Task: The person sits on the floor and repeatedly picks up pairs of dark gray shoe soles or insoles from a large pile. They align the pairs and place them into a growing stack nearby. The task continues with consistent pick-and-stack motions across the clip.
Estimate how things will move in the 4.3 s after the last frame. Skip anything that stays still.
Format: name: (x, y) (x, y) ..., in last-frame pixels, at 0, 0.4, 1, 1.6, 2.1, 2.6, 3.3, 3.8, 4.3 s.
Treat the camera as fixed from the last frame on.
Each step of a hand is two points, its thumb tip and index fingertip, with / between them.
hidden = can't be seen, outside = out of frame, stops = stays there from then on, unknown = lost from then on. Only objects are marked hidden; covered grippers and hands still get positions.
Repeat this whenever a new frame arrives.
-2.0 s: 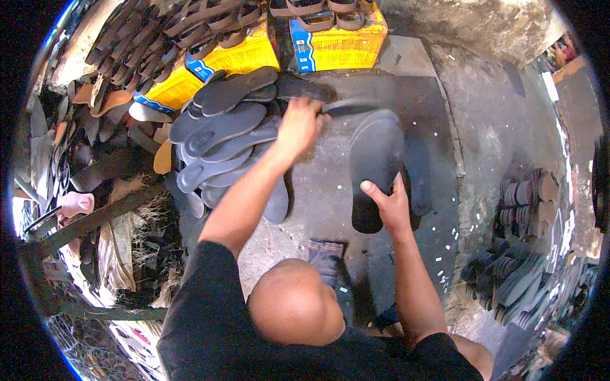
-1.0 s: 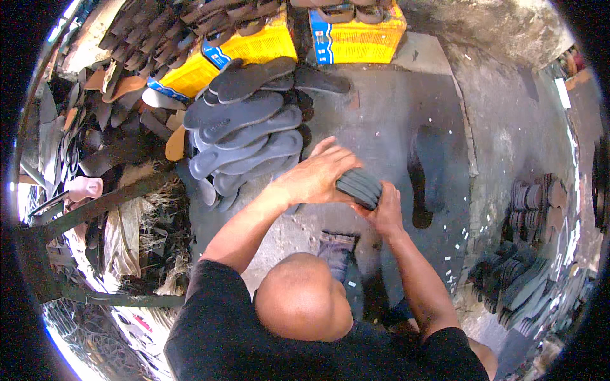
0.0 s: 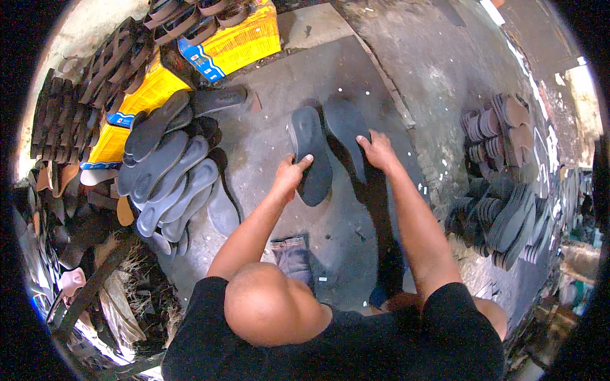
stack of dark gray soles: (311, 155) (332, 143) stops
stack of dark gray soles: (348, 133) (361, 128) (363, 137) stops
stack of dark gray soles: hidden hidden hidden (220, 267) (220, 267) (220, 267) (220, 267) (238, 246) (251, 184)
stack of dark gray soles: hidden hidden hidden (232, 215) (237, 229) (232, 198) (208, 202) (205, 193) (205, 193)
dark gray sole: hidden hidden (183, 168) (248, 168) (239, 194) (269, 149) (253, 141) (234, 142) (218, 144)
left hand: (310, 157)/(300, 154) (337, 147)/(316, 141) (231, 183)/(226, 160) (241, 197)/(225, 160) (217, 224)/(186, 200) (242, 239)/(218, 211) (234, 217)/(209, 201) (256, 176)/(229, 155) (216, 171)/(205, 156)
right hand: (355, 137)/(370, 130) (363, 133)/(370, 138) (285, 166)/(289, 151) (270, 208)/(269, 167) (274, 210)/(261, 175) (290, 175)/(296, 142) (250, 173)/(276, 146) (282, 219)/(256, 206) (294, 192)/(299, 165)

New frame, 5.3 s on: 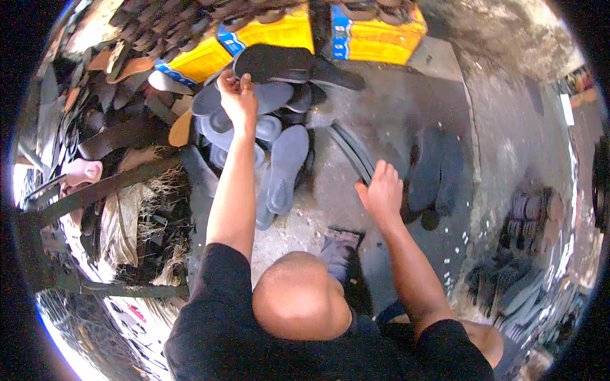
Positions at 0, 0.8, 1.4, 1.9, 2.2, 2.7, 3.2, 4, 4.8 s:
stack of dark gray soles: (353, 152) (375, 208) (370, 210) (422, 167) (446, 146) stops
stack of dark gray soles: (287, 167) (287, 167) (287, 167) (287, 167) (287, 167) (302, 158) (329, 165) (341, 141) (339, 184)
dark gray sole: (274, 63) (263, 68) stops
left hand: (249, 75)/(235, 72) (349, 215)/(376, 186) (347, 217)/(369, 192) (383, 170)/(367, 135) (434, 140)/(411, 127) (294, 179)/(254, 171) (333, 192)/(316, 154) (320, 172)/(312, 158) (309, 185)/(315, 159)
right hand: (357, 181)/(378, 166) (358, 224)/(383, 199) (349, 222)/(373, 200) (439, 184)/(440, 163) (468, 145)/(468, 149) (359, 172)/(362, 174) (320, 174)/(337, 147) (335, 179)/(361, 157) (341, 200)/(358, 176)

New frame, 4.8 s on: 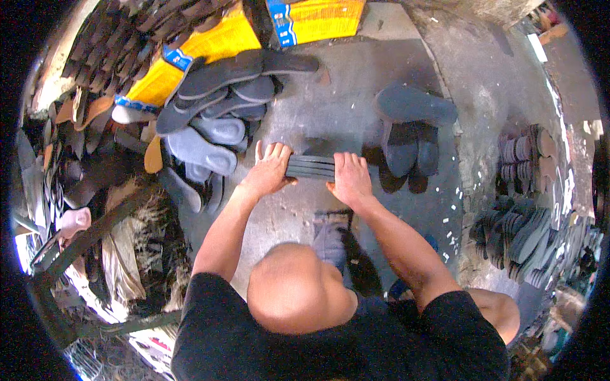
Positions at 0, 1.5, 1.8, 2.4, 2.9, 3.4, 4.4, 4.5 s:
stack of dark gray soles: (311, 168) (420, 143) (422, 148) stops
dark gray sole: hidden hidden hidden hidden (268, 148) (243, 150) (231, 165) (232, 164)
dark gray sole: hidden hidden hidden hidden hidden (276, 128) (288, 143) (280, 154)
left hand: (288, 177)/(288, 150) (384, 141)/(371, 141) (383, 91)/(360, 89) (281, 108)/(281, 62) (316, 180)/(329, 158) (257, 170)/(245, 129) (234, 168)/(222, 185) (240, 167)/(226, 182)
right hand: (325, 184)/(336, 157) (452, 144)/(440, 149) (454, 110)/(454, 109) (459, 116)/(459, 105) (334, 171)/(339, 142) (305, 145)/(311, 116) (299, 165)/(323, 140) (293, 193)/(306, 168)

